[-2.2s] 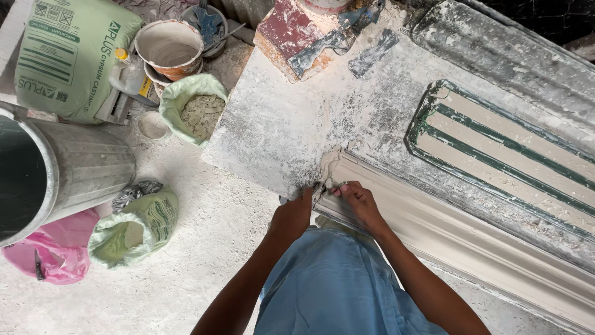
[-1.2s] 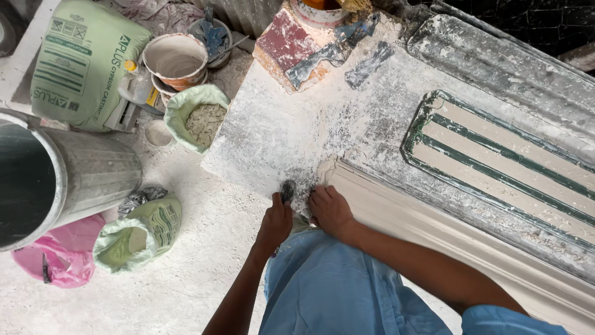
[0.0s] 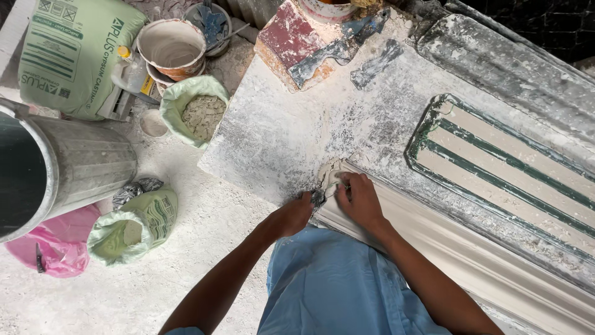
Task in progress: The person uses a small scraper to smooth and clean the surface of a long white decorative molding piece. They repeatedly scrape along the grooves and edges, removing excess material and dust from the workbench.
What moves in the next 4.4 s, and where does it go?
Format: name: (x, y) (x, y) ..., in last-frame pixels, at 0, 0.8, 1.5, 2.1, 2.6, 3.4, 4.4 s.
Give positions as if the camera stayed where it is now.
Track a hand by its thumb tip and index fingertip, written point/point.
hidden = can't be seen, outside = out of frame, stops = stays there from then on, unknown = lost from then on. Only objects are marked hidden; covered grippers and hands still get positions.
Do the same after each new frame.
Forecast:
small metal scraper: (316, 198) (319, 195) (314, 190) (320, 183) hidden hidden (316, 190)
left hand: (312, 208)/(306, 204) (318, 213)/(315, 209) (310, 194)/(303, 196) (308, 193)/(309, 185) (313, 206)/(315, 193) (321, 197)/(319, 189) (308, 197)/(310, 184)
right hand: (339, 186)/(342, 178) (338, 193)/(345, 197) (339, 193)/(347, 199) (340, 191)/(345, 193) (335, 197)/(340, 197) (336, 192)/(340, 192) (339, 193)/(344, 193)

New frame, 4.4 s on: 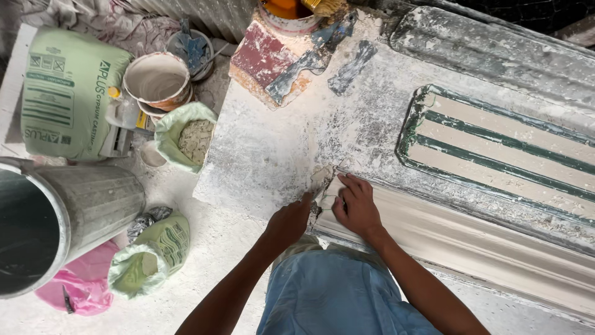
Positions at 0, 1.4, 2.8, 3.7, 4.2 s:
small metal scraper: (314, 200) (325, 194) (314, 208) (309, 210) (309, 209)
left hand: (307, 208)/(308, 195) (320, 208)/(317, 201) (303, 223)/(303, 213) (307, 230)/(306, 216) (300, 232)/(301, 214)

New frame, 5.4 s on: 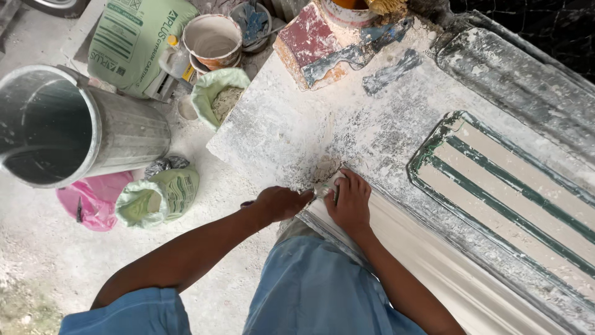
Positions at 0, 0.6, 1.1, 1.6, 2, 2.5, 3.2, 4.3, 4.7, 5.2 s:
small metal scraper: (318, 191) (326, 190) (330, 192) (326, 193) (326, 191) (327, 189) (334, 182) (322, 188) stops
left hand: (298, 202)/(306, 197) (319, 203)/(319, 199) (322, 204)/(322, 197) (322, 203)/(322, 196) (330, 203)/(334, 192) (325, 201)/(326, 191) (325, 200)/(326, 189) (310, 200)/(312, 191) (318, 199)/(318, 194) (315, 192)/(315, 188)
right hand: (331, 193)/(337, 185) (340, 192)/(347, 185) (346, 189)/(351, 185) (345, 188)/(350, 186) (346, 186)/(352, 185) (345, 185)/(352, 186) (344, 185)/(349, 184) (336, 192)/(339, 197) (336, 195)/(337, 200) (334, 197)/(339, 209)

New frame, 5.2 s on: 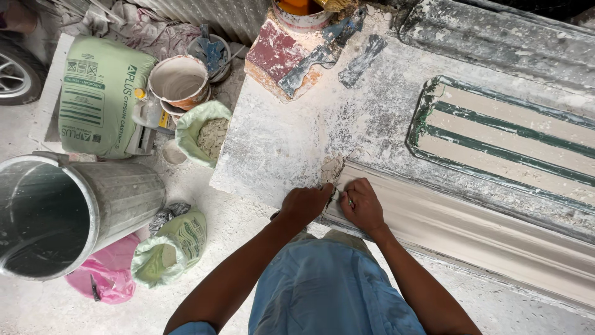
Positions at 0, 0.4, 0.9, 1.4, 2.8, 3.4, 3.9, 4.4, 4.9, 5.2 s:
small metal scraper: (331, 191) (334, 195) hidden hidden hidden (341, 156) (337, 199) (324, 177) (345, 164) (347, 153)
left hand: (322, 194)/(321, 190) (328, 194)/(326, 190) (331, 192)/(330, 187) (342, 187)/(341, 182) (345, 190)/(343, 177) (338, 170)/(341, 152) (325, 219)/(324, 207) (327, 191)/(325, 189) (336, 174)/(336, 164) (351, 171)/(346, 163)
right hand: (342, 194)/(350, 203) (342, 193)/(349, 202) (350, 189)/(353, 194) (352, 189)/(356, 194) (356, 189)/(358, 195) (356, 188)/(357, 192) (355, 187)/(358, 192) (357, 183)/(359, 189) (362, 195)/(364, 191) (370, 207)/(378, 182)

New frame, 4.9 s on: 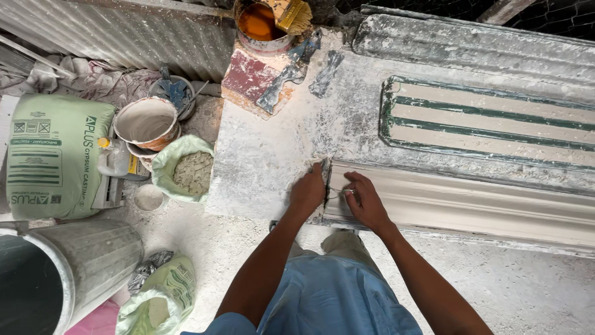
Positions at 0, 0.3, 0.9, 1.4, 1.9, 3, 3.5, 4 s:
small metal scraper: (325, 169) (326, 158) (382, 188) (373, 184) (365, 181) (351, 182) (376, 183) (402, 186)
left hand: (319, 180)/(317, 171) (334, 173)/(327, 168) (374, 197)/(369, 181) (359, 191)/(351, 177) (343, 190)/(338, 174) (329, 186)/(328, 174) (353, 175)/(360, 171) (382, 177)/(385, 173)
right hand: (348, 193)/(348, 189) (358, 202)/(359, 178) (394, 196)/(384, 184) (385, 192)/(373, 180) (374, 188)/(362, 176) (401, 209)/(411, 189) (442, 214)/(461, 199) (441, 212)/(463, 197)

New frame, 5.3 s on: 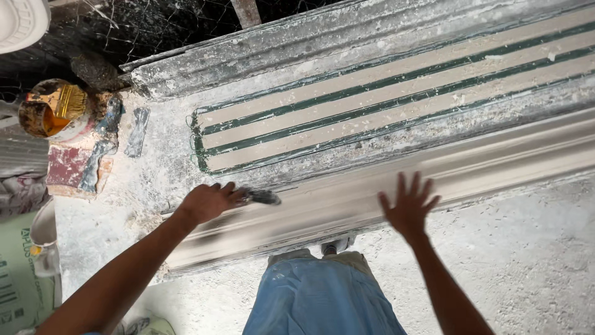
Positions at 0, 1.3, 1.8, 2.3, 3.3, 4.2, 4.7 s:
small metal scraper: (260, 196) (351, 182) (379, 176) (395, 170) (429, 159) (453, 153) (422, 157)
left hand: (237, 202)/(246, 188) (319, 188)/(334, 181) (347, 181)/(364, 174) (362, 171)/(377, 165) (397, 161)/(412, 155) (428, 151)/(447, 144) (402, 160)/(410, 150)
right hand: (380, 192)/(404, 169) (397, 192)/(419, 170) (396, 193)/(418, 171) (394, 191)/(418, 173) (491, 160)/(512, 141) (490, 163)/(518, 149) (567, 146)/(585, 130)

